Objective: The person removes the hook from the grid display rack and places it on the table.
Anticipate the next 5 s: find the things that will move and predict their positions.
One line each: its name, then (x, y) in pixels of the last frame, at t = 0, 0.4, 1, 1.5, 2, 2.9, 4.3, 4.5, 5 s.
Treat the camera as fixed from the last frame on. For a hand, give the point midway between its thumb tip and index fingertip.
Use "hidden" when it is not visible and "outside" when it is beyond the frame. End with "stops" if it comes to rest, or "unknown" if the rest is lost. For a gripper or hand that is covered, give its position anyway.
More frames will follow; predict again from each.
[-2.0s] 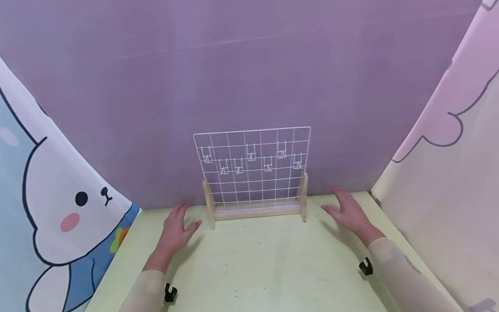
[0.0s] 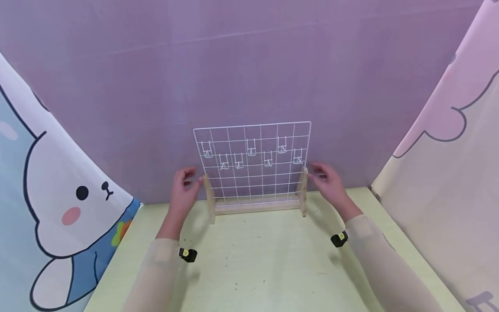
left hand: (197, 174) (197, 166) (199, 160) (203, 155) (204, 154) (206, 155) (201, 152) (200, 150) (197, 156)

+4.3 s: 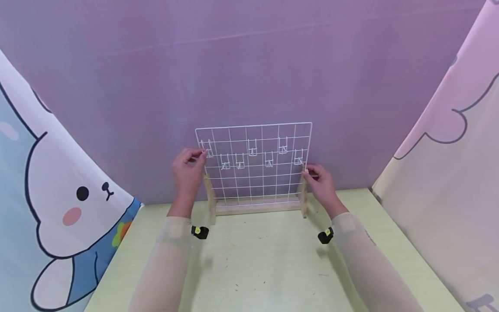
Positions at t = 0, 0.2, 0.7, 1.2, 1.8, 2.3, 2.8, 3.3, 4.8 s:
white wire hook: (208, 151) (207, 149) (206, 154) (207, 173) (220, 192) (225, 200) (225, 210) (228, 216) (228, 221)
left hand: (202, 152) (202, 150) (199, 156) (199, 178) (212, 195) (216, 201) (217, 207) (221, 212) (221, 216)

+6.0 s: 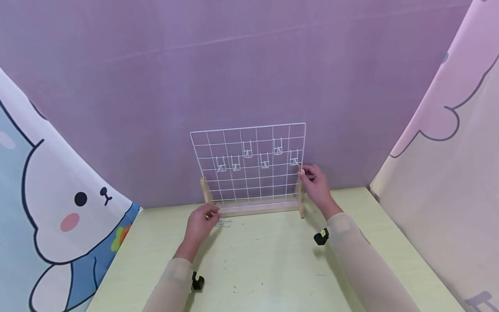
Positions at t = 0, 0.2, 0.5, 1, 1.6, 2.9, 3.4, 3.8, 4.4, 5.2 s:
white wire hook: (221, 166) (221, 166) (221, 166) (221, 166) (221, 166) (222, 165) (222, 163) (219, 166) (218, 175) (226, 189)
left hand: (217, 213) (218, 208) (218, 198) (217, 180) (218, 172) (217, 169) (216, 167) (213, 169) (211, 179) (218, 191)

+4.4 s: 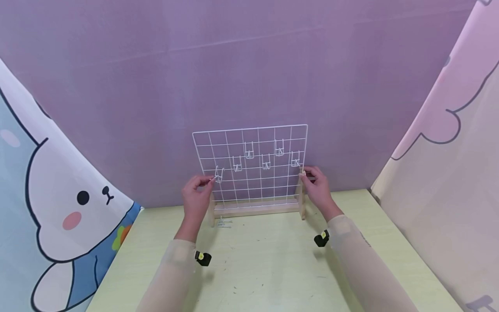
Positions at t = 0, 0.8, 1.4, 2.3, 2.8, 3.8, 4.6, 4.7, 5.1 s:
white wire hook: (219, 175) (227, 189) (232, 195) (237, 199) (239, 201) (241, 208) (242, 214) stops
left hand: (213, 179) (219, 191) (225, 196) (229, 200) (231, 201) (235, 207) (236, 211) stops

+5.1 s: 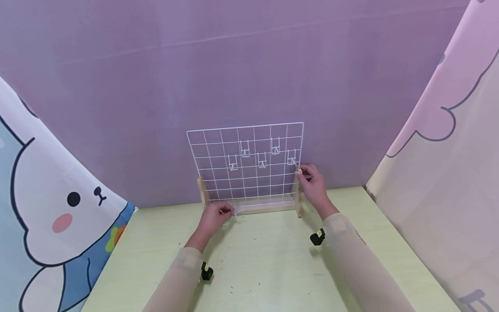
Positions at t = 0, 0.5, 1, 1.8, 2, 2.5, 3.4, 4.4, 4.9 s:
left hand: (232, 212) (233, 213) (233, 214) (233, 214) (233, 213) (232, 211) (233, 201) (231, 183) (228, 174)

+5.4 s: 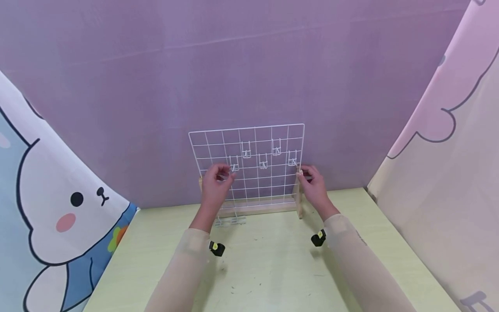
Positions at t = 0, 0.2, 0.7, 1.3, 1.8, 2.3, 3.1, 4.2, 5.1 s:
white wire hook: (235, 166) (235, 166) (235, 165) (234, 165) (233, 163) (235, 165) (238, 175) (245, 186) (248, 190)
left hand: (231, 171) (232, 171) (233, 171) (232, 170) (231, 168) (231, 170) (234, 180) (240, 189) (241, 191)

